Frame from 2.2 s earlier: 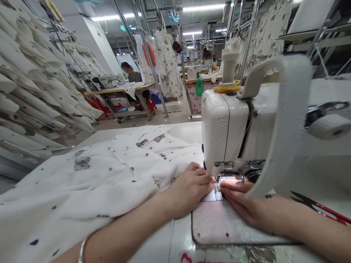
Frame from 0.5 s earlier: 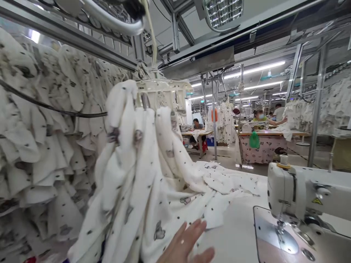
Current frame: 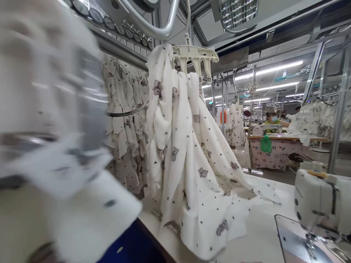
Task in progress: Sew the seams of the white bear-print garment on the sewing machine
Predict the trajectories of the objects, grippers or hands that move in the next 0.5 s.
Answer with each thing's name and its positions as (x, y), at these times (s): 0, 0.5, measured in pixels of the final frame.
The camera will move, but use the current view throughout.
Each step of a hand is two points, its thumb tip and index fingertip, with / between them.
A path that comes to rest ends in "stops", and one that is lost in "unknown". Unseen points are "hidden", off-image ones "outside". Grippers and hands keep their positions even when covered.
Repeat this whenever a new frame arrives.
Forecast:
white bear-print garment: (66, 201) (164, 201)

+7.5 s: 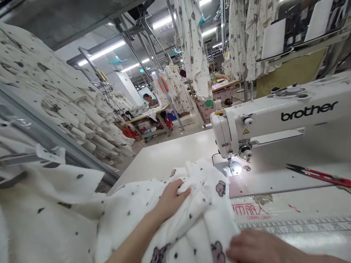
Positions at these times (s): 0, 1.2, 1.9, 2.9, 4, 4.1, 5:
white bear-print garment: (159, 219) (189, 204) (171, 198) (177, 187) (179, 170) (179, 171) (181, 185)
left hand: (188, 187)/(185, 191) (213, 155)/(209, 157) (227, 186)/(230, 195) (226, 185)/(227, 189) (223, 166)/(224, 168) (224, 165)/(224, 167) (229, 191)/(233, 175)
right hand: (238, 259)/(224, 250) (259, 194)/(273, 218) (262, 204)/(247, 210) (250, 182)/(241, 194) (242, 177)/(233, 176) (241, 179)/(233, 180) (243, 171)/(241, 176)

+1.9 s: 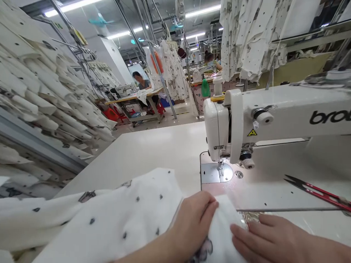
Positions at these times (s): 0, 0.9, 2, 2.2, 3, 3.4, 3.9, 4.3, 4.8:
white bear-print garment: (132, 219) (145, 200) (156, 171) (155, 172) (149, 200) (149, 206) (151, 198) (153, 198) (150, 195)
left hand: (214, 202)/(216, 212) (213, 197)/(212, 202) (212, 170)/(212, 172) (213, 170)/(213, 171) (216, 211)/(223, 188) (220, 190)/(217, 193) (229, 210)/(230, 204) (231, 206)/(233, 205) (225, 210)/(230, 206)
right hand: (261, 245)/(236, 241) (248, 208)/(230, 215) (233, 188)/(222, 184) (232, 190)/(222, 189) (237, 185)/(233, 188) (254, 262)/(245, 256) (236, 249)/(230, 251) unknown

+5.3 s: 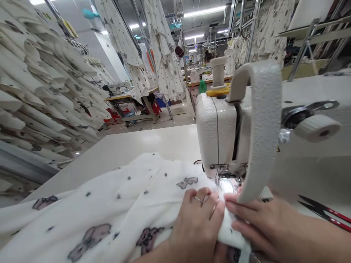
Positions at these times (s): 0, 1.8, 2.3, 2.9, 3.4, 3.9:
white bear-print garment: (121, 212) (124, 211) (124, 208) (125, 212) (121, 215) (117, 227)
left hand: (227, 234)/(226, 206) (230, 241)/(229, 239) (226, 237)/(223, 249) (237, 248)/(227, 246) (220, 237)/(224, 243) (221, 245)/(229, 232)
right hand: (239, 221)/(235, 222) (255, 244)/(240, 240) unknown

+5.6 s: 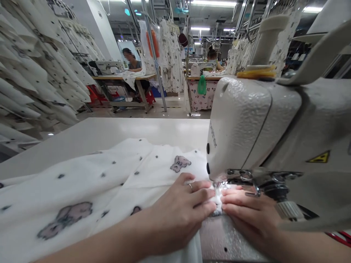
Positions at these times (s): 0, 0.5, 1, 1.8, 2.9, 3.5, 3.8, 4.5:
white bear-print garment: (104, 194) (109, 190) (107, 196) (102, 203) hidden outside outside hidden
left hand: (212, 222)/(221, 211) (206, 194)/(213, 194) (204, 189)/(218, 190) (207, 195)/(213, 197) unknown
right hand: (234, 213)/(221, 209) (231, 194)/(221, 191) (239, 191)/(236, 204) (235, 206)/(225, 200) outside outside outside unknown

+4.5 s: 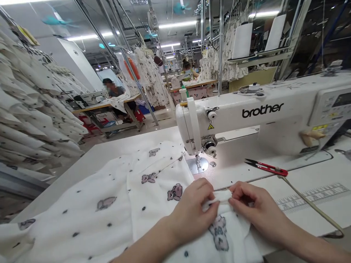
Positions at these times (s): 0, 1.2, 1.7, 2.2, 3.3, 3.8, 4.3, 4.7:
white bear-print garment: (132, 205) (123, 212) (124, 209) (129, 188) (131, 172) (133, 172) (132, 173) (133, 190)
left hand: (215, 203)/(212, 206) (205, 198)/(204, 203) (197, 188)/(200, 190) (193, 172)/(195, 172) (193, 180)/(197, 170) (193, 177)/(197, 169) (193, 175)/(197, 167) (206, 199)/(199, 182)
right hand: (232, 199)/(242, 207) (211, 199)/(218, 206) (206, 183)/(204, 185) (203, 170)/(201, 172) (206, 174)/(202, 174) (206, 173)/(201, 169) (205, 169)/(201, 164) (210, 173)/(203, 167)

